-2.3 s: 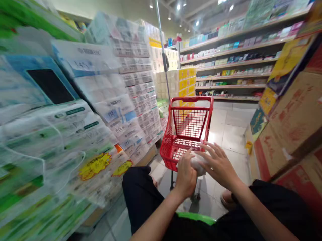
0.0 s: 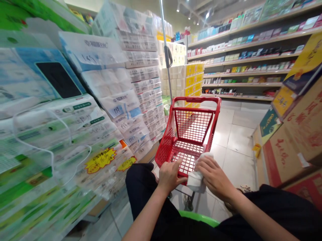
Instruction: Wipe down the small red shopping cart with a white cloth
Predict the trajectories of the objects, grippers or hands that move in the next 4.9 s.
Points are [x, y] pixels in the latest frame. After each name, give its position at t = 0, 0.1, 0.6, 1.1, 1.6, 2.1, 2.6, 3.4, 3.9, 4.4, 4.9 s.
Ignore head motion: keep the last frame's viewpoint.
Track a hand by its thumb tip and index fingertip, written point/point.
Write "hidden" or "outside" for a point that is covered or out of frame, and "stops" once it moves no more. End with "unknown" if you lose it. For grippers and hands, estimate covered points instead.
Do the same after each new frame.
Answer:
small red shopping cart: [187, 142] [189, 142] [194, 140] [191, 138] [189, 138] [186, 139] [190, 139] [197, 138] stops
white cloth: [198, 173] [196, 175] [206, 169] [187, 163] [192, 163] [190, 166] [177, 159] [196, 163] [175, 141] [181, 148] [174, 136]
left hand: [188, 174]/[182, 160] [189, 173]/[184, 159] [184, 169]/[183, 160] [182, 163]/[183, 151] [185, 168]/[186, 152] [181, 159]/[186, 154] [186, 167]/[185, 161] [214, 181]/[213, 174] [179, 144]/[180, 140] [185, 154]/[188, 148] [181, 141]/[183, 141]
right hand: [202, 176]/[193, 171] [200, 182]/[193, 173] [209, 170]/[209, 167] [185, 163]/[188, 162] [194, 172]/[189, 157] [198, 167]/[197, 161] [201, 172]/[202, 151] [211, 157]/[208, 146] [216, 158]/[213, 150] [218, 163]/[213, 158] [209, 167]/[207, 161]

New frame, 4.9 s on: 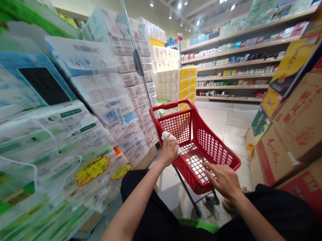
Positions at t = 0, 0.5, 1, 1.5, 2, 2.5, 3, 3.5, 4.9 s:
small red shopping cart: [193, 143] [188, 141] [187, 140] [189, 141] [187, 140] [186, 142] [188, 144] [190, 145] [192, 145]
white cloth: [170, 141] [185, 166] [174, 152] [195, 162] [191, 165] [192, 172] [212, 132] [207, 146] [196, 158]
left hand: [177, 146]/[179, 145] [192, 175]/[192, 171] [183, 164]/[182, 155] [202, 182]/[206, 161] [184, 160]/[183, 152] [177, 165]/[175, 171] [166, 162]/[166, 169] [166, 160]/[166, 165] [196, 181]/[184, 154]
right hand: [206, 171]/[204, 165] [206, 164]/[205, 157] [200, 168]/[202, 157] [208, 164]/[205, 150] [190, 166]/[189, 161] [196, 174]/[191, 169] [219, 134]/[212, 128] [210, 152]/[201, 147] [197, 160]/[192, 158]

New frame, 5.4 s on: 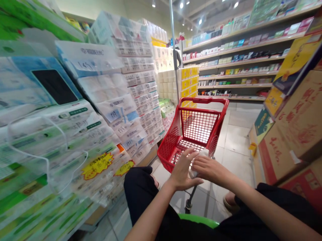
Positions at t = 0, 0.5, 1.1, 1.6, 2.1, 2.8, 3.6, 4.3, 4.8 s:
small red shopping cart: [193, 141] [195, 140] [203, 142] [202, 143] [196, 142] [197, 142] stops
white cloth: [198, 163] [206, 167] [201, 171] [221, 171] [212, 177] [192, 170] [181, 146] [187, 152] [163, 126]
left hand: [205, 184]/[197, 153] [183, 168]/[179, 163] [194, 172]/[189, 167] [195, 172]/[195, 161] [212, 183]/[215, 170] [190, 170]/[190, 164] [178, 148]/[186, 144] [189, 157]/[193, 152] [167, 129]/[168, 128]
right hand: [196, 175]/[194, 170] [206, 169]/[205, 169] [200, 170]/[198, 168] [220, 183]/[207, 172] [224, 176]/[213, 168] [214, 162]/[209, 157] [217, 170]/[213, 160] [211, 170]/[210, 166] [208, 170]/[207, 170]

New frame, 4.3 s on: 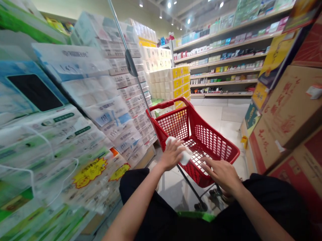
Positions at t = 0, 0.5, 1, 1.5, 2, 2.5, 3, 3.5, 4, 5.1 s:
small red shopping cart: [191, 139] [191, 139] [187, 139] [187, 139] [178, 141] [178, 139] [181, 139] [178, 139] [178, 139] [174, 143]
white cloth: [180, 151] [155, 127] [184, 164] [167, 136] [174, 163] [163, 153] [181, 167] [183, 170] [194, 167] [197, 150]
left hand: [182, 155]/[186, 149] [160, 129]/[161, 128] [188, 169]/[191, 163] [170, 139]/[173, 138] [180, 171]/[181, 165] [166, 159]/[169, 157] [176, 181]/[179, 167] [180, 169]/[181, 165] [187, 170]/[185, 162] [173, 176]/[172, 179]
right hand: [203, 166]/[203, 162] [200, 166]/[200, 166] [195, 169]/[193, 161] [208, 171]/[211, 160] [192, 170]/[199, 164] [195, 171]/[193, 159] [196, 172]/[197, 162] [192, 181]/[187, 160] [185, 170]/[181, 154] [191, 142]/[190, 141]

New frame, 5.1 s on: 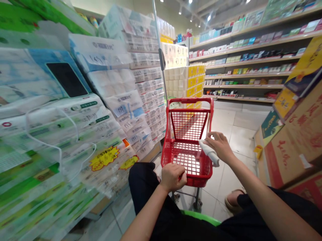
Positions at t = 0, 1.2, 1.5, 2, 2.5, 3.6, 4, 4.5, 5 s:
small red shopping cart: [188, 142] [184, 142] [185, 141] [192, 137] [201, 132] [205, 132] stops
white cloth: [210, 152] [212, 127] [212, 128] [213, 148] [228, 138] [208, 158] [211, 158] [201, 154] [224, 164]
left hand: [184, 174]/[182, 177] [192, 176]/[191, 173] [201, 181]/[195, 178] [210, 173]/[204, 162] [195, 151]/[192, 148] [207, 152]/[207, 147] [209, 156]/[204, 153] [201, 154]/[196, 150] [219, 166]/[217, 161]
right hand: [205, 143]/[204, 142] [207, 126]/[205, 127] [205, 131]/[203, 132] [210, 151]/[207, 151] [219, 148]/[215, 144] [205, 153]/[206, 155] [217, 149]/[211, 147] [211, 148]/[210, 149] [234, 148]/[227, 148]

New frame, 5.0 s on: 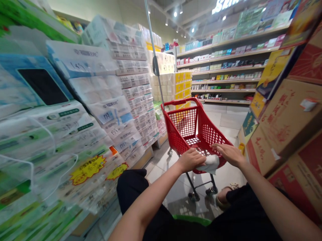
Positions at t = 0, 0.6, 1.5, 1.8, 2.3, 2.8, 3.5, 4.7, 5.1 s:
small red shopping cart: [193, 135] [190, 133] [187, 137] [187, 136] [188, 135] [186, 135] [191, 135] [198, 131] [198, 128]
white cloth: [209, 163] [190, 145] [163, 129] [186, 142] [184, 139] [172, 134] [192, 136] [199, 129] [203, 126]
left hand: [205, 165]/[204, 161] [191, 146]/[192, 141] [162, 128]/[163, 125] [187, 139]/[185, 136] [182, 136]/[182, 133] [172, 130]/[170, 130] [190, 135]/[194, 129] [190, 134]/[190, 121] [189, 133]/[186, 122]
right hand: [217, 147]/[212, 148] [191, 149]/[195, 145] [204, 146]/[208, 149] [202, 146]/[208, 151] [208, 143]/[212, 149] [208, 140]/[212, 146] [191, 136]/[192, 128] [198, 126]/[191, 123] [197, 136]/[207, 125]

